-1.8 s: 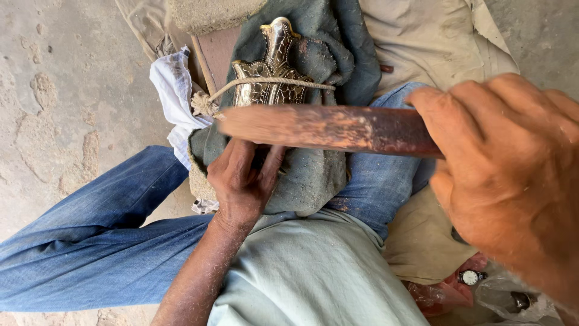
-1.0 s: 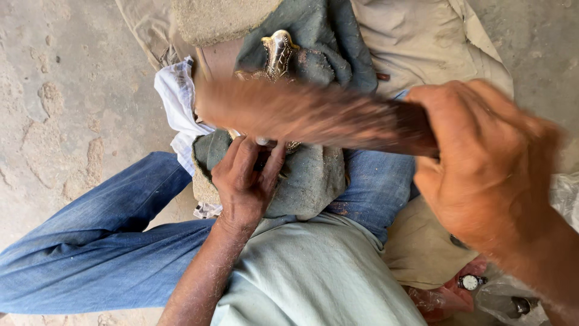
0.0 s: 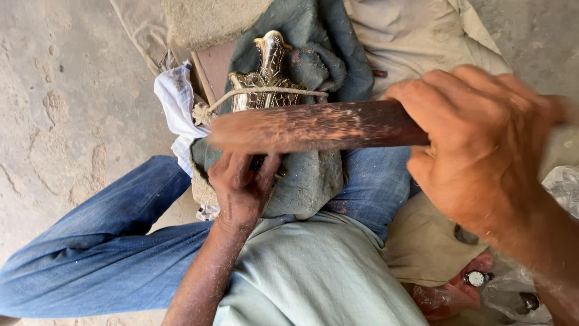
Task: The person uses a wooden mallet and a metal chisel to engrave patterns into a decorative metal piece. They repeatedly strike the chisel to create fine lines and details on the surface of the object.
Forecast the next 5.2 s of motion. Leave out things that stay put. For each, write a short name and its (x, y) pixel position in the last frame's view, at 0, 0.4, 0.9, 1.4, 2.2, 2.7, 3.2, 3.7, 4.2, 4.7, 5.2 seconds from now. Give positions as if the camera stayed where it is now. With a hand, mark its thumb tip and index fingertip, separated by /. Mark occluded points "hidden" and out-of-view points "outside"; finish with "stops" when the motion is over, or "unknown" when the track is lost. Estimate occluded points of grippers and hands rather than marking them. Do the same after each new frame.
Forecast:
wooden mallet stick: (366, 124) (454, 83) (419, 194) (396, 205) (452, 145) (434, 159) (435, 148) (415, 57) outside outside outside
small metal chisel: (280, 133) (289, 128) (341, 158) (339, 161) (304, 142) (267, 242) (208, 122) (220, 103) (219, 92) stops
left hand: (274, 149)/(263, 138) (294, 148)/(292, 127) (332, 144)/(363, 150) (330, 142)/(357, 152) (297, 155)/(309, 129) (272, 271)/(274, 249) (226, 143)/(220, 127) (236, 123)/(217, 94) (234, 118)/(213, 84) stops
right hand: (419, 138)/(405, 108) (401, 144)/(411, 129) (378, 222)/(392, 212) (376, 234)/(387, 225) (416, 190)/(436, 178) (408, 184)/(418, 177) (411, 175)/(420, 166) (374, 121)/(378, 76) (306, 7)/outside (355, 20)/outside (333, 32)/outside

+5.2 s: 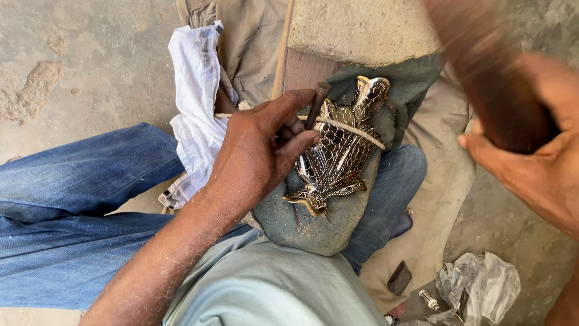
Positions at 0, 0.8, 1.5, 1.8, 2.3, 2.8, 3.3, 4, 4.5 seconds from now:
wooden mallet stick: (493, 81) (449, 119) (443, 142) (537, 186) (456, 162) (473, 158) (449, 167) (459, 175) (521, 195)
small metal chisel: (315, 109) (316, 116) (318, 126) (343, 145) (347, 141) (349, 145) (347, 145) (350, 146) (354, 168)
left hand: (314, 139)/(313, 93) (316, 144)/(320, 100) (317, 145)/(324, 104) (337, 164)/(354, 128) (337, 168)/(355, 126) (336, 169)/(355, 129) (338, 170)/(356, 129) (337, 174)/(357, 129) (346, 188)/(368, 159)
right hand: (455, 127)/(468, 84) (476, 162)/(467, 138) (483, 190)/(486, 149) (493, 192)/(530, 138) (455, 217)/(475, 159) (469, 210)/(485, 164) (456, 216)/(469, 168) (451, 214)/(457, 163) (452, 221)/(485, 185)

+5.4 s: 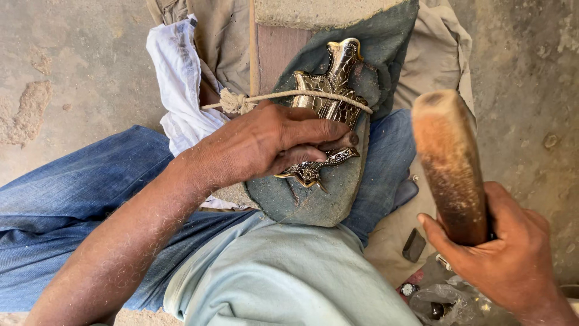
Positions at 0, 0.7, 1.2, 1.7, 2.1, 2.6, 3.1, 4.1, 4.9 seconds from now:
wooden mallet stick: (454, 177) (478, 188) (424, 184) (515, 178) (424, 176) (523, 160) (521, 179) (428, 153) (429, 153)
small metal chisel: (337, 144) (335, 149) (334, 148) (337, 147) (335, 141) (336, 139) (335, 137) (335, 131) (336, 128)
left hand: (326, 162)/(349, 131) (323, 165)/(345, 138) (324, 165)/(347, 137) (323, 164)/(348, 137) (325, 159)/(350, 130) (324, 161)/(346, 128) (323, 161)/(346, 126) (321, 153)/(346, 118) (321, 152)/(346, 116)
right hand: (426, 221)/(456, 201) (436, 223)/(470, 206) (422, 222)/(444, 205) (441, 198)/(458, 196) (433, 225)/(452, 206) (442, 201)/(454, 195) (445, 188)/(464, 182) (426, 196)/(456, 180) (425, 189)/(449, 180)

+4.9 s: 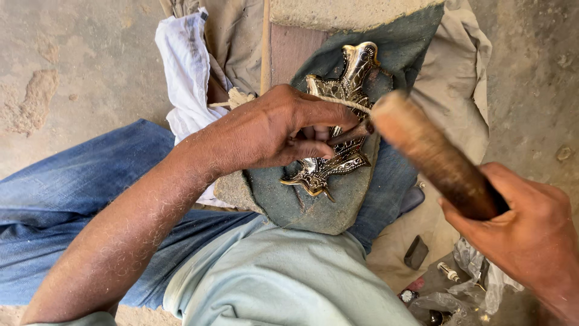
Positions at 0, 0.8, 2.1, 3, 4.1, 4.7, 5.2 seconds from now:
wooden mallet stick: (443, 163) (448, 151) (445, 146) (535, 140) (551, 160) (521, 173) (493, 155)
small metal chisel: (349, 135) (345, 132) (339, 134) (343, 126) (341, 134) (232, 71) (308, 105)
left hand: (333, 159)/(361, 123) (331, 154)/(360, 118) (333, 157)/(355, 120) (329, 154)/(357, 118) (325, 162)/(353, 124) (254, 108)/(240, 61) (308, 135)/(313, 93)
right hand: (437, 201)/(463, 193) (444, 198)/(471, 184) (450, 202)/(474, 184) (451, 183)/(470, 173) (468, 175)/(481, 169) (447, 193)/(460, 184) (443, 201)/(471, 172)

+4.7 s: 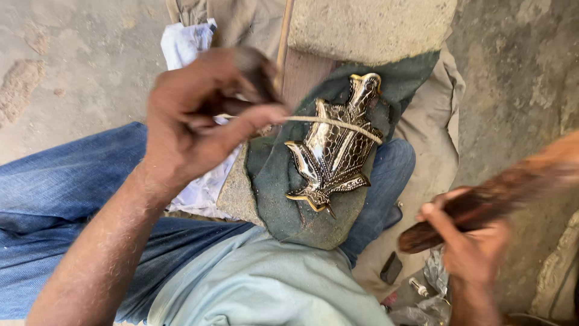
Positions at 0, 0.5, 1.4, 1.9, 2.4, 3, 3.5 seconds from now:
wooden mallet stick: (498, 195) (474, 177) (427, 160) (365, 221) (365, 221) hidden hidden
small metal chisel: (261, 83) (321, 121) (332, 138) (189, 120) hidden hidden hidden
padded work board with engraved brass ornament tied on: (335, 143) (335, 143) (335, 143) (335, 143) (326, 152) (314, 149) (330, 145)
left hand: (276, 119)/(269, 75) (318, 148)/(326, 110) (331, 156)/(349, 121) (215, 128)/(214, 119) (218, 131)/(243, 127) (224, 133)/(241, 122) (228, 141)/(231, 128)
right hand: (433, 210)/(445, 202) (430, 217)/(455, 191) (454, 203)/(463, 158) (365, 229)/(389, 202) (354, 212)/(377, 160) (358, 208)/(373, 171) (359, 199)/(372, 173)

